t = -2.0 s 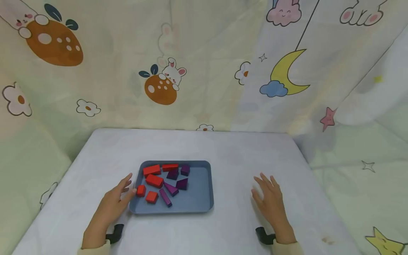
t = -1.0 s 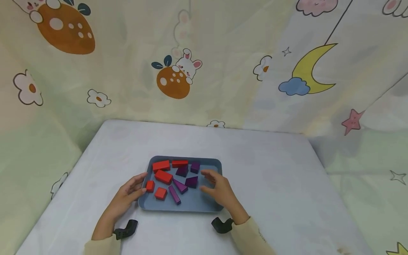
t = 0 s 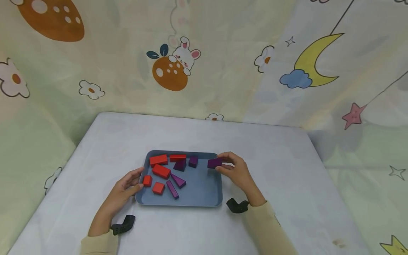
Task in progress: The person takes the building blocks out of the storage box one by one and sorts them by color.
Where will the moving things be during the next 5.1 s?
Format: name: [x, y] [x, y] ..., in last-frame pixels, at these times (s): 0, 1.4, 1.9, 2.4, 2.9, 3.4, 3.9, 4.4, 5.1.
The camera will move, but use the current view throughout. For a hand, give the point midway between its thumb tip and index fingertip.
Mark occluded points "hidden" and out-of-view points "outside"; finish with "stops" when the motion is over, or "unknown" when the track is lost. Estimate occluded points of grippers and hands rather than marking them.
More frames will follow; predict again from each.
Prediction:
purple trapezoid block: [214, 164] [233, 158] stops
small purple cube: [193, 162] [193, 162] [193, 162] [193, 161] [208, 155] [236, 153] [247, 157] stops
right hand: [218, 163] [226, 153] [199, 159] [195, 162] [209, 156] [239, 153] [249, 156] [251, 157] [227, 155]

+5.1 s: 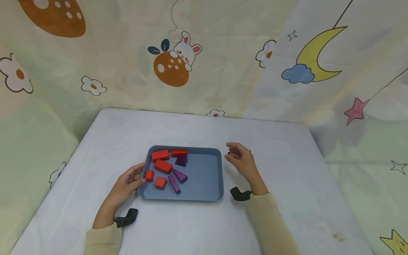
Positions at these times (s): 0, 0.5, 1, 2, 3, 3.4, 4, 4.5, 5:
purple tapered block: [181, 161] [181, 161] [181, 161] [182, 161] [246, 147] [260, 148] [259, 154] stops
right hand: [228, 151] [204, 153] [187, 157] [185, 158] [253, 145] [267, 145] [266, 150] [260, 148] [223, 158]

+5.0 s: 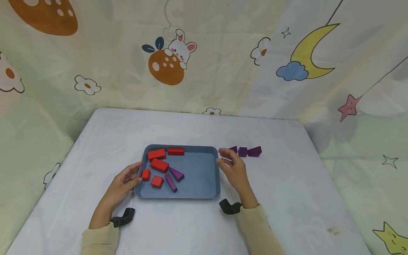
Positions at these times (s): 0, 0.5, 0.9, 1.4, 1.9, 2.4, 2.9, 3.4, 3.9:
slender purple wedge: [177, 174] [177, 174] [177, 174] [179, 172] [214, 164] [252, 161] [269, 156] [269, 152] [269, 152]
right hand: [219, 156] [190, 167] [179, 173] [181, 174] [220, 165] [259, 161] [276, 154] [278, 150] [271, 149]

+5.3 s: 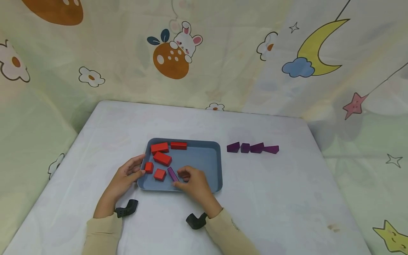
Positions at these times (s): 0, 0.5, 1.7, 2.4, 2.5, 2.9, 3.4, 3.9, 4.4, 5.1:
long purple bar: [173, 174] [180, 175] [277, 160] [287, 150] stops
right hand: [176, 180] [184, 175] [286, 159] [297, 150] [296, 150] [297, 147] [258, 141] [222, 141] [198, 146] [188, 147]

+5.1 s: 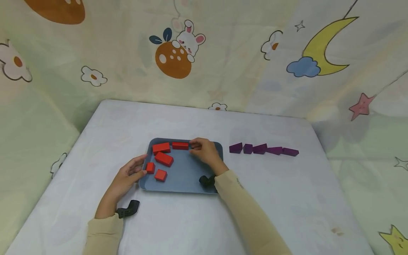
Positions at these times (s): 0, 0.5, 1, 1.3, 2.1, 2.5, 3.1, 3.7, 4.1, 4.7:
thin red bar: [180, 146] [179, 146] [187, 148] [211, 153] [237, 158] stops
red cube: [161, 175] [161, 175] [161, 175] [161, 175] [161, 175] [161, 175] [161, 175] [161, 176] [163, 176] [215, 164]
right hand: [190, 148] [186, 148] [194, 147] [218, 152] [245, 159] [246, 157] [193, 167] [159, 179] [162, 179] [216, 165]

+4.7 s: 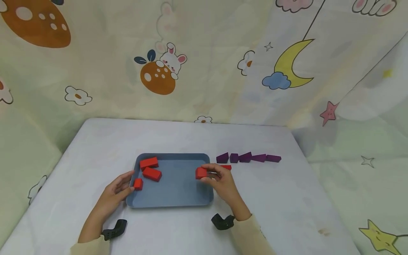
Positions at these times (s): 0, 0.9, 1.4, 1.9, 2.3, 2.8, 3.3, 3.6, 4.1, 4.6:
red cube: [201, 173] [237, 168] stops
thick red rectangular block: [152, 174] [152, 174] [152, 174] [152, 174] [152, 174] [152, 174] [173, 172] [203, 169] [243, 165] [251, 166]
right hand: [202, 174] [241, 168] [225, 162] [180, 169] [161, 174] [157, 176] [179, 172] [210, 168] [250, 163] [259, 165]

